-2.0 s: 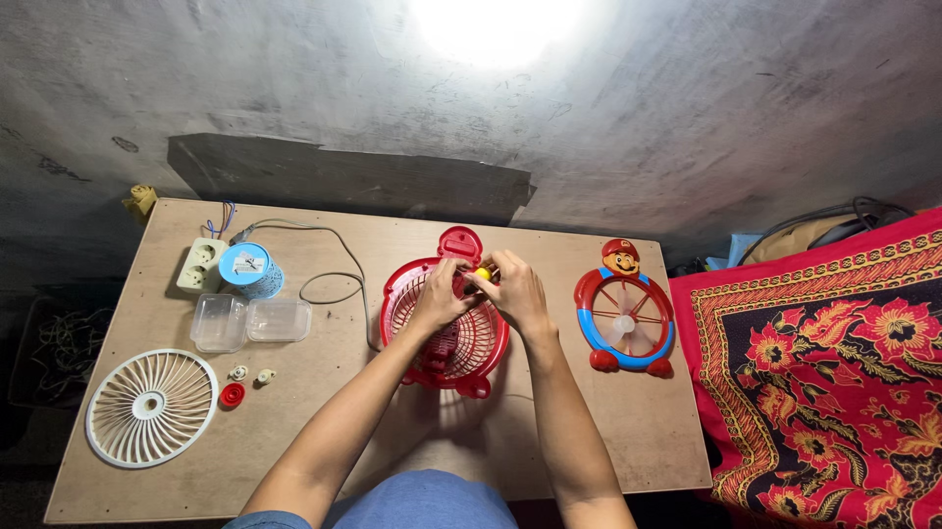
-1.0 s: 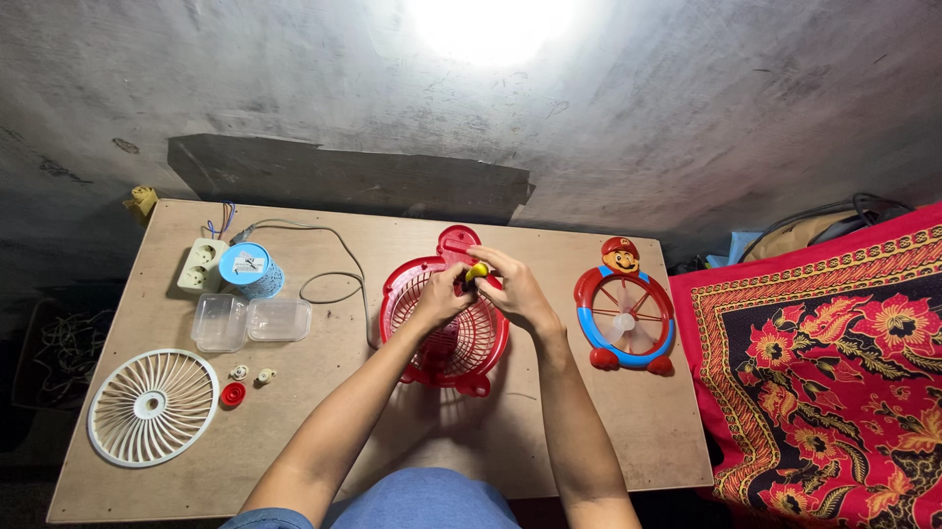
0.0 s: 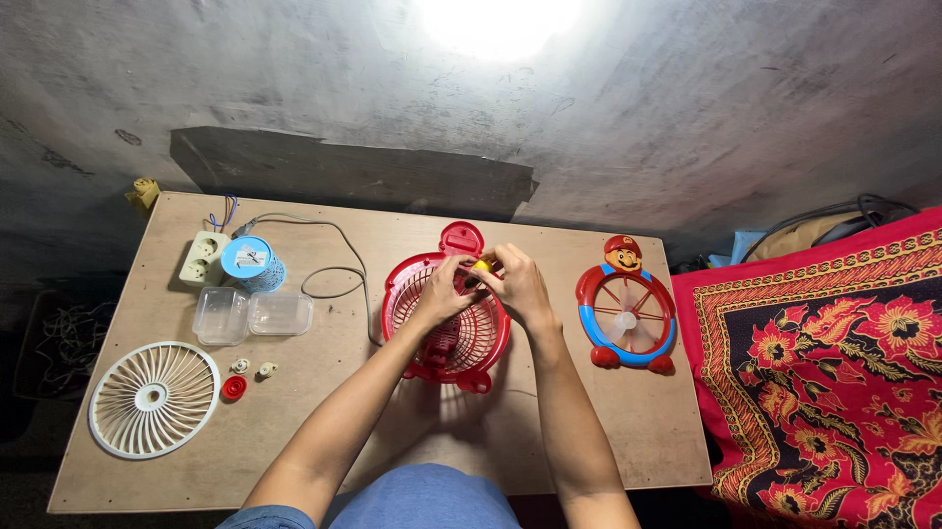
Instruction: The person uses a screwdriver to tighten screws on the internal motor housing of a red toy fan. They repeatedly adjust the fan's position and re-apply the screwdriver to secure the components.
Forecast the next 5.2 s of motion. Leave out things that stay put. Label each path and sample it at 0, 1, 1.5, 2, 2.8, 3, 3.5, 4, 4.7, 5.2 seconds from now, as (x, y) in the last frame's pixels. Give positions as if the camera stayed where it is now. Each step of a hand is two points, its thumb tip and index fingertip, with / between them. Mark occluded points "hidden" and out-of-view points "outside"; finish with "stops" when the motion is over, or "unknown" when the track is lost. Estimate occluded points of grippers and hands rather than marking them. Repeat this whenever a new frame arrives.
yellow and black screwdriver: (477, 272) (470, 268) (468, 261) (439, 275) (438, 283) (442, 284) stops
red fan housing with grille: (446, 314) (446, 314) (436, 311) (428, 305) (442, 315) stops
left hand: (482, 293)/(471, 262) (468, 282)/(472, 262) (433, 334)/(414, 285) (425, 332)/(417, 317) (441, 308)/(427, 285) (440, 299)/(433, 283) (442, 309)/(443, 269) (449, 304)/(447, 287) (446, 303)/(444, 289) (459, 303)/(440, 278)
right hand: (475, 271)/(483, 260) (469, 273)/(476, 245) (470, 263)/(477, 234) (439, 278)/(441, 250) (413, 284)/(447, 273) (418, 287)/(448, 268) (438, 289)/(449, 269) (442, 296)/(435, 263) (437, 288)/(436, 260) (434, 289)/(459, 278)

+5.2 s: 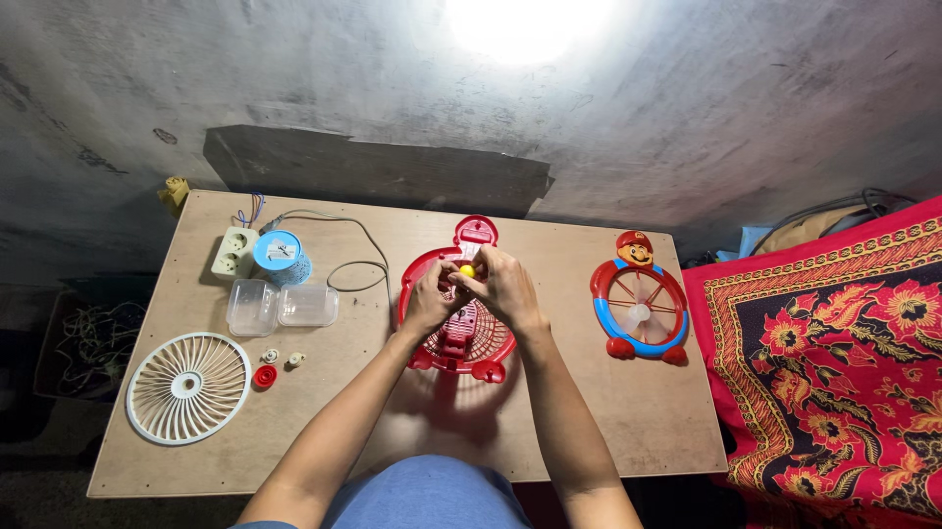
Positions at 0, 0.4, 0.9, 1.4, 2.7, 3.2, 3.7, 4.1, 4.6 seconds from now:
right hand: (454, 276)/(478, 266) (461, 285)/(452, 262) (455, 272)/(461, 249) (452, 276)/(472, 263) (453, 273)/(464, 258) (459, 280)/(452, 255) (458, 282)/(451, 248) (450, 276)/(469, 265) (458, 276)/(460, 259)

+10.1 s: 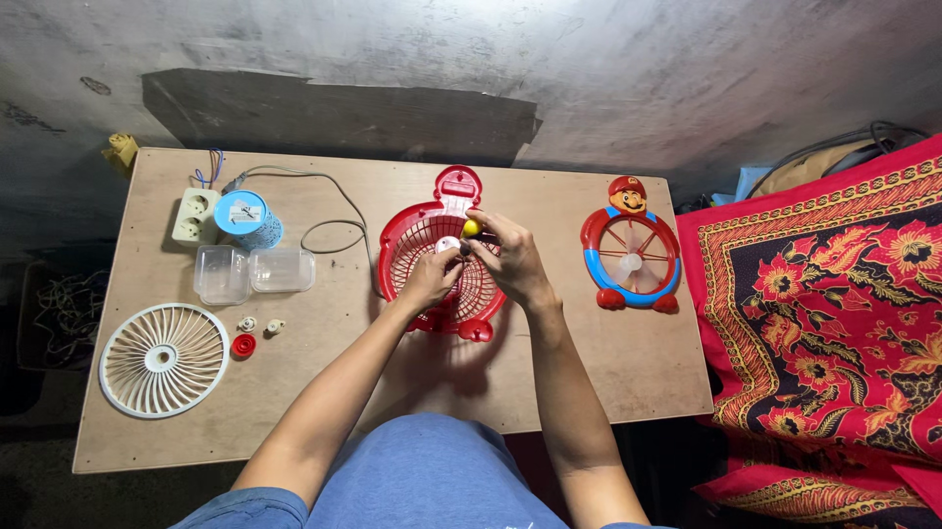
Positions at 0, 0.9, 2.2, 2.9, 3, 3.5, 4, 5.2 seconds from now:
yellow and black screwdriver: (467, 237) (478, 247) (480, 250) stops
left hand: (462, 264)/(465, 253) (483, 262)/(471, 237) (484, 271)/(481, 235) (484, 270)/(484, 228) (495, 274)/(482, 233) (488, 271)/(487, 241) (487, 273)/(485, 244) (496, 275)/(485, 235)
right hand: (470, 240)/(468, 211) (463, 245)/(490, 232) (480, 252)/(485, 235) (483, 253)/(486, 233) (482, 251)/(496, 239) (487, 259)/(480, 232) (482, 253)/(492, 229) (481, 251)/(495, 239)

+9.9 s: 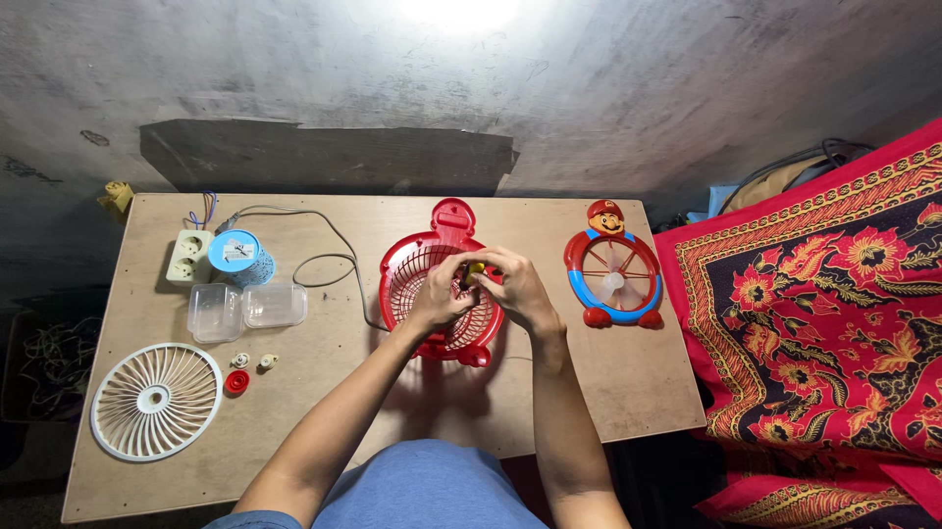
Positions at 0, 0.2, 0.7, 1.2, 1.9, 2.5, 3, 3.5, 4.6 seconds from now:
right hand: (473, 276)/(469, 256) (469, 273)/(483, 260) (475, 276)/(472, 258) (477, 279)/(471, 252) (479, 277)/(475, 250) (473, 276)/(481, 252) (468, 276)/(490, 262) (478, 272)/(478, 257) (470, 273)/(475, 248)

